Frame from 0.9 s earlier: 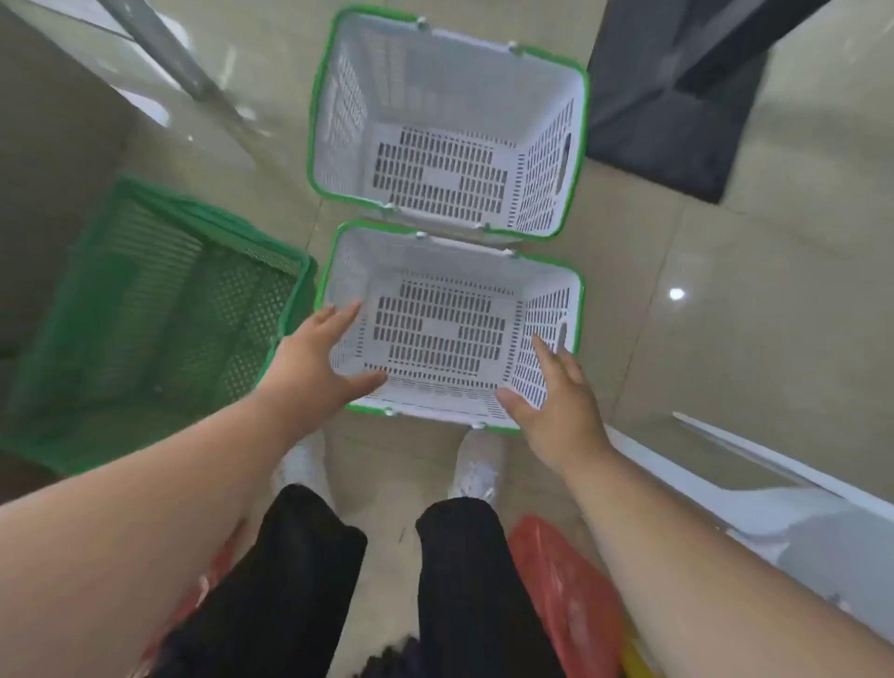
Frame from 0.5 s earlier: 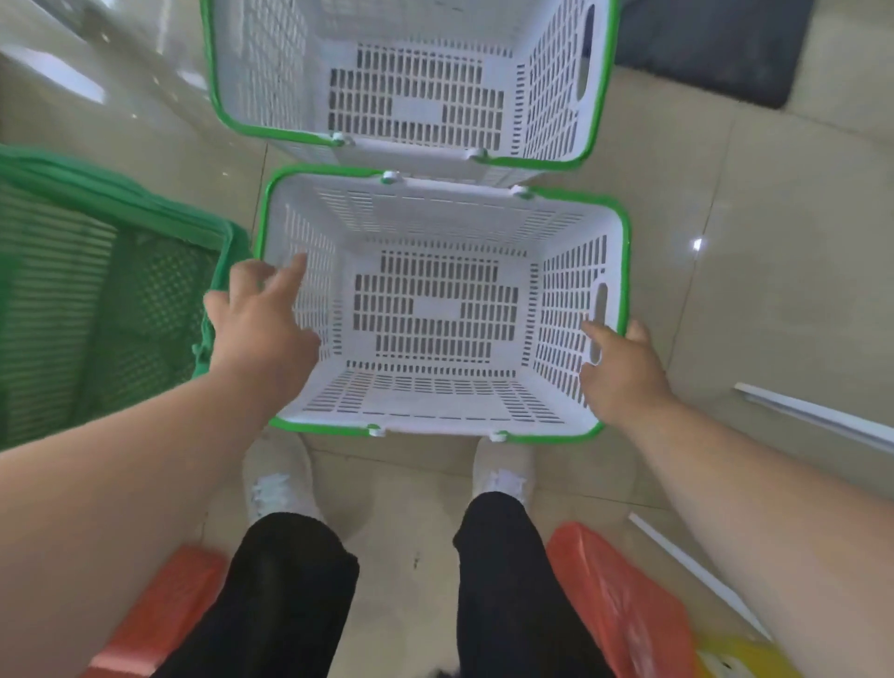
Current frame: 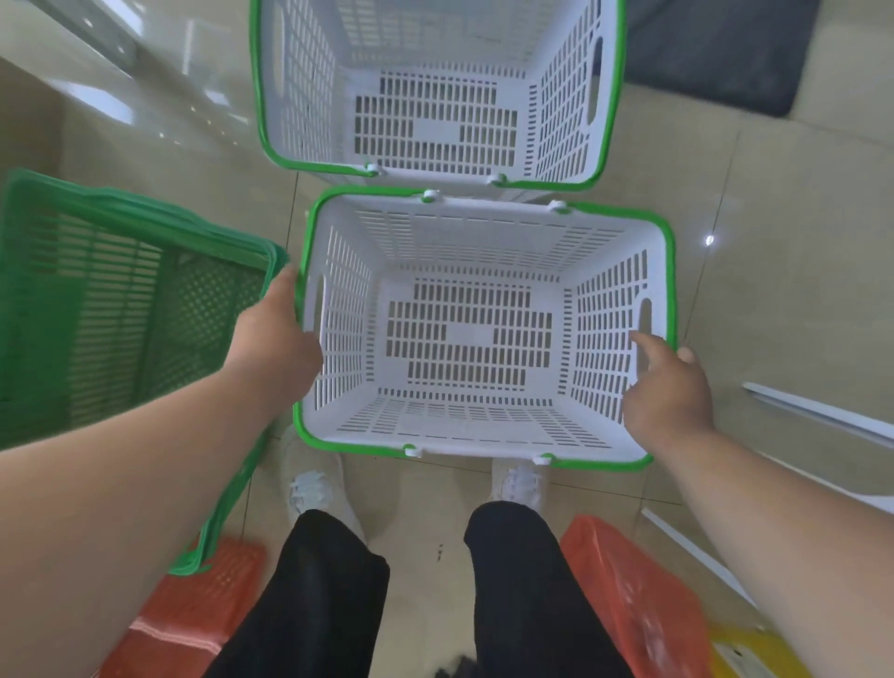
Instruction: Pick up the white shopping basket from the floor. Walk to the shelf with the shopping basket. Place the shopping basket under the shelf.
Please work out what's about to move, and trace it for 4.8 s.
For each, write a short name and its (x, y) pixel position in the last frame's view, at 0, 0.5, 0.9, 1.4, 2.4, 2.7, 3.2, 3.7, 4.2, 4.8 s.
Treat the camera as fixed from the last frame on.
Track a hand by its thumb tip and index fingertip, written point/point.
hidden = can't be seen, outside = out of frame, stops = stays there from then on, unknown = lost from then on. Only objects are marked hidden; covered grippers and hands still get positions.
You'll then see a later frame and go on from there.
white shopping basket with green handles: (478, 330) (445, 265) outside outside (399, 60) outside outside outside outside (131, 407)
left hand: (302, 337)/(285, 263) (100, 295)/(80, 228) outside outside (210, 115)/(196, 82) outside outside outside outside (141, 564)/(81, 579)
right hand: (648, 388)/(638, 332) (800, 347)/(842, 149) (841, 91)/outside outside (600, 87)/(598, 90) outside outside outside (29, 239)/(22, 238) (195, 240)/(188, 187)

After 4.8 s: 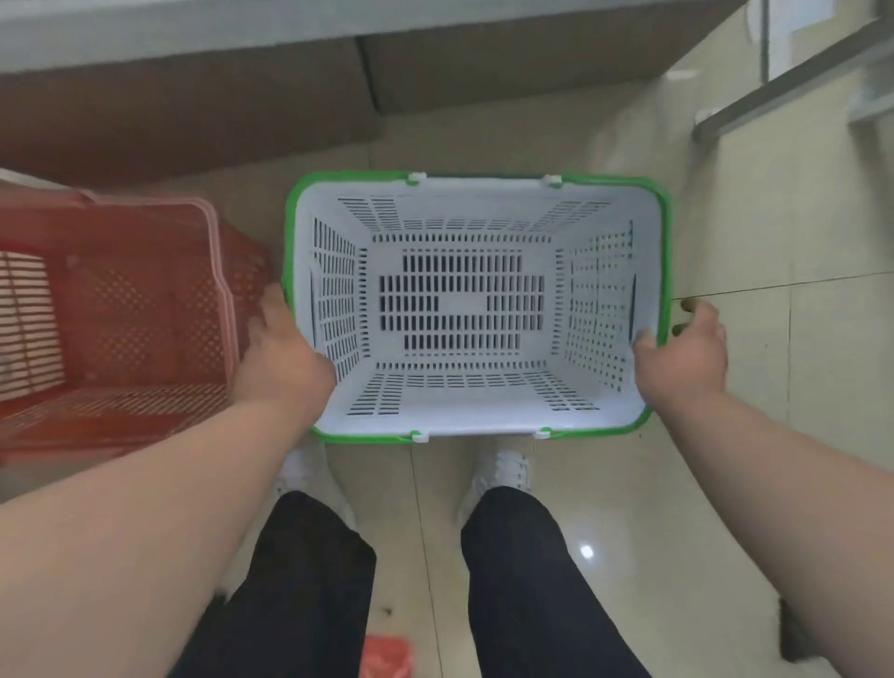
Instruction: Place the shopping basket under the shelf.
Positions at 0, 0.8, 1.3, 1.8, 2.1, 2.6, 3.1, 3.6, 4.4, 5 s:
white shopping basket with green handles: (472, 306) (459, 335) (2, 455) outside outside outside (70, 341) outside outside outside
left hand: (316, 359)/(277, 303) (212, 391)/(216, 361) outside outside outside outside outside outside outside outside
right hand: (646, 331)/(686, 309) (711, 346)/(712, 334) (497, 382)/(488, 341) (57, 421)/(70, 376) outside/(19, 306) (174, 360)/(190, 342) (243, 363)/(252, 342) (189, 374)/(184, 341) outside outside

